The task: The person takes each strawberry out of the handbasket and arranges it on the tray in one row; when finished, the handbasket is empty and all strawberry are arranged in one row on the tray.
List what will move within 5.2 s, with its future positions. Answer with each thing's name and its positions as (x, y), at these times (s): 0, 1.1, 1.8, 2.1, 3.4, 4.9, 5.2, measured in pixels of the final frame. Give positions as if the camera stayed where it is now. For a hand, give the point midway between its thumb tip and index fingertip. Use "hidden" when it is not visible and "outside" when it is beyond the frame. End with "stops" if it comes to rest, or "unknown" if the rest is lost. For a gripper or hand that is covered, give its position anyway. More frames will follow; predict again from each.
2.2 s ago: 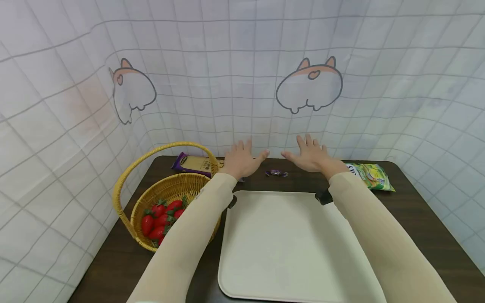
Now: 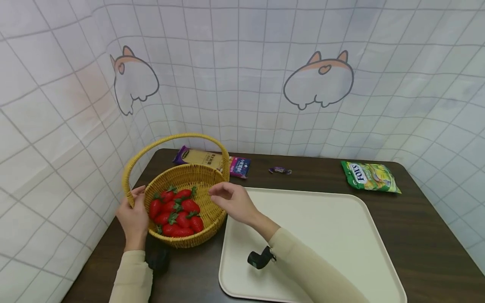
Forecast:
red strawberry: (196, 223) (196, 223) (199, 226) (201, 219) (252, 201) (246, 209) (246, 209)
left hand: (146, 190) (149, 198) (148, 200) (148, 199) (152, 198) stops
right hand: (211, 193) (197, 214) (198, 224) (197, 217) (248, 195) (245, 204) (245, 204)

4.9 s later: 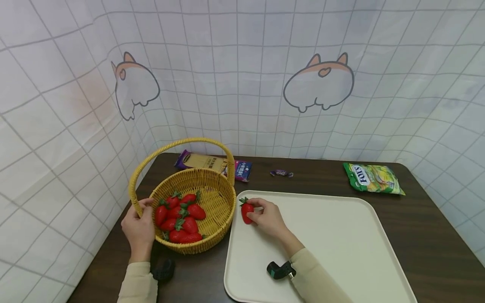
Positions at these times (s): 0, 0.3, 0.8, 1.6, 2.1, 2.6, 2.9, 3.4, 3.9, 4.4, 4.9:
right hand: (246, 207) (246, 207) (245, 208) (242, 210) (245, 207) (248, 202) (244, 200) (213, 198) (191, 207) (187, 219) (186, 222)

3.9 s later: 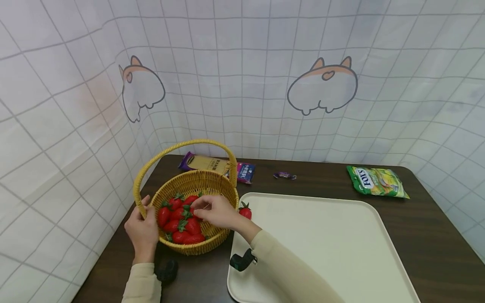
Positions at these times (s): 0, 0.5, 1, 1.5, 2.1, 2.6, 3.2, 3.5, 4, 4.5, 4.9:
red strawberry: (195, 239) (195, 239) (195, 239) (195, 239) (193, 238) (191, 225) (198, 214) (213, 208) (244, 203) (267, 199) (278, 204)
right hand: (195, 208) (190, 220) (190, 223) (191, 231) (194, 236) (191, 224) (200, 208) (214, 201) (244, 196) (265, 192) (275, 196)

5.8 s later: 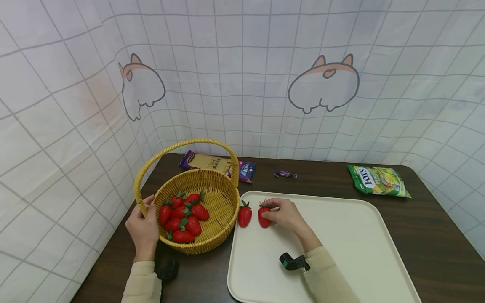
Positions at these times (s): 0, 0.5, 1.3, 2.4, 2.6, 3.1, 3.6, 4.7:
right hand: (260, 208) (257, 209) (257, 209) (266, 193) (259, 191) (221, 199) (190, 208) (186, 230)

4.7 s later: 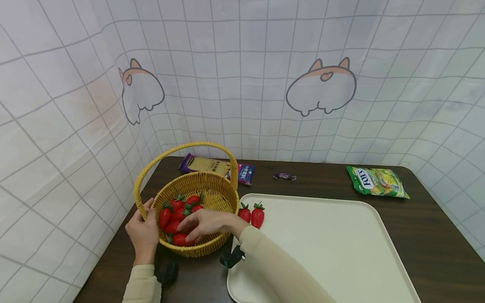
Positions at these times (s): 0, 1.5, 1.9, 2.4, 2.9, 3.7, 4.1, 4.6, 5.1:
red strawberry: (183, 240) (189, 234) (196, 226) (221, 217) (249, 212) (279, 210) (276, 218) (273, 218) (271, 219)
right hand: (185, 232) (186, 230) (192, 220) (218, 210) (245, 204) (276, 203) (274, 209) (271, 210) (269, 209)

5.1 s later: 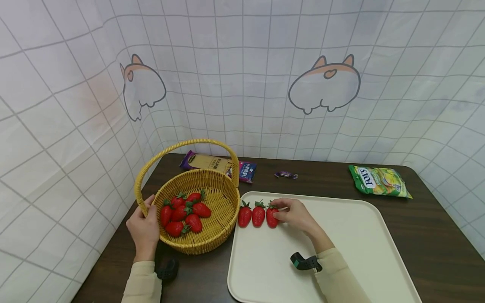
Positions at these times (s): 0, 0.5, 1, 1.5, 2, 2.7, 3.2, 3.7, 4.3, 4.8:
red strawberry: (194, 224) (194, 224) (194, 224) (194, 224) (194, 224) (194, 224) (194, 224) (194, 224) (195, 235) (195, 237)
right hand: (270, 208) (269, 208) (276, 200) (259, 193) (215, 197) (190, 207) (188, 209) (189, 212) (192, 223) (190, 229)

